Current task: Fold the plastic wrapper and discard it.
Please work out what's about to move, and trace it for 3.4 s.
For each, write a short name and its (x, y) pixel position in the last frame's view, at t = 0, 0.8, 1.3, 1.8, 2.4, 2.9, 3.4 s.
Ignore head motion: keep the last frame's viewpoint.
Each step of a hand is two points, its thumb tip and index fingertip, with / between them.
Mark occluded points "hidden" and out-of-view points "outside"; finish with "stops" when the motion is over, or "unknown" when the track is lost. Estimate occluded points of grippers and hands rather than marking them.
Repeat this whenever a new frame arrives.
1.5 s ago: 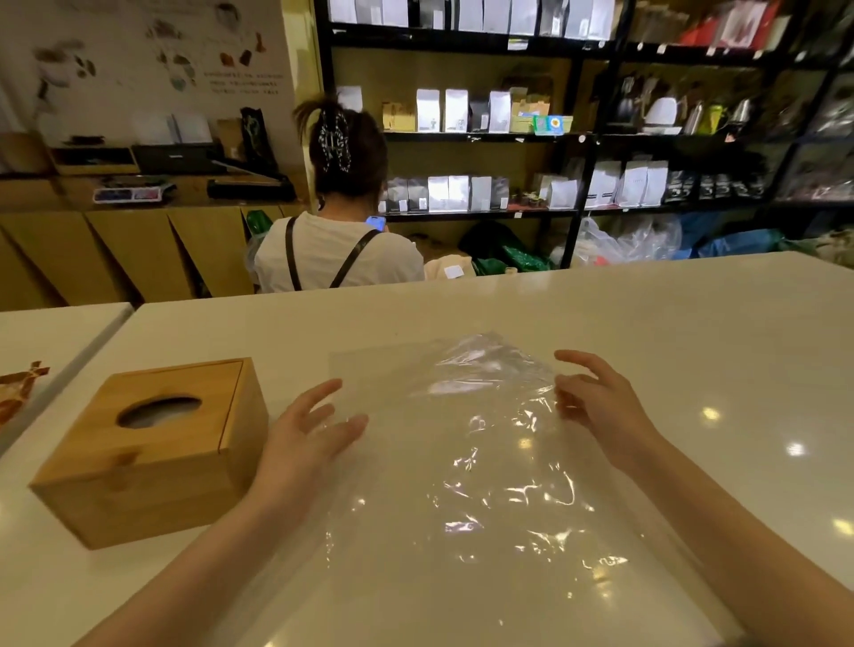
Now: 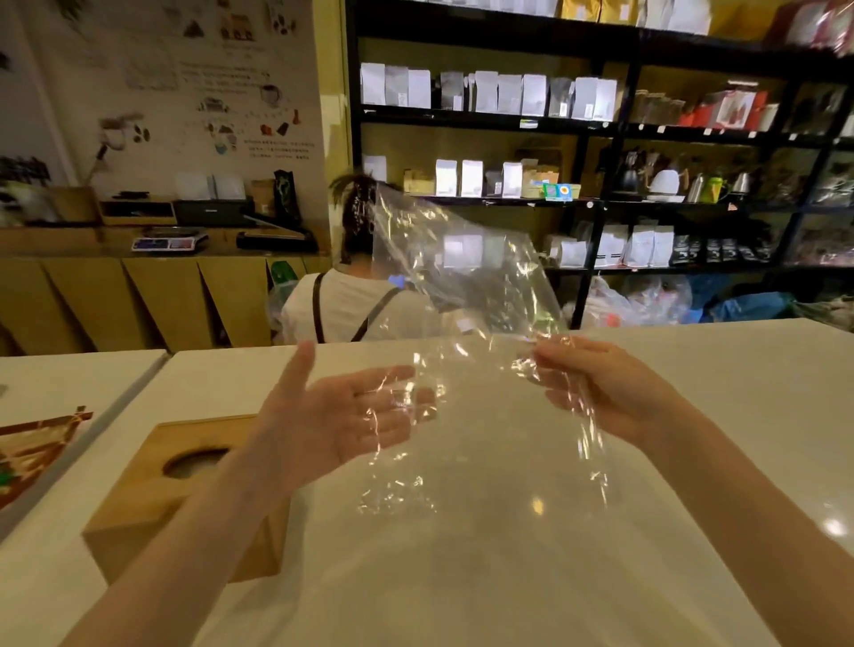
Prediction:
clear plastic wrapper: (474, 367) (453, 421) (453, 462) (453, 421) outside outside outside
left hand: (333, 334)/(427, 370) (379, 384)/(393, 381) (369, 366)/(385, 349) (380, 432)/(378, 428) unknown
right hand: (533, 351)/(523, 346) (518, 396)/(496, 383) (536, 392)/(515, 365) (540, 427)/(539, 428) outside outside outside

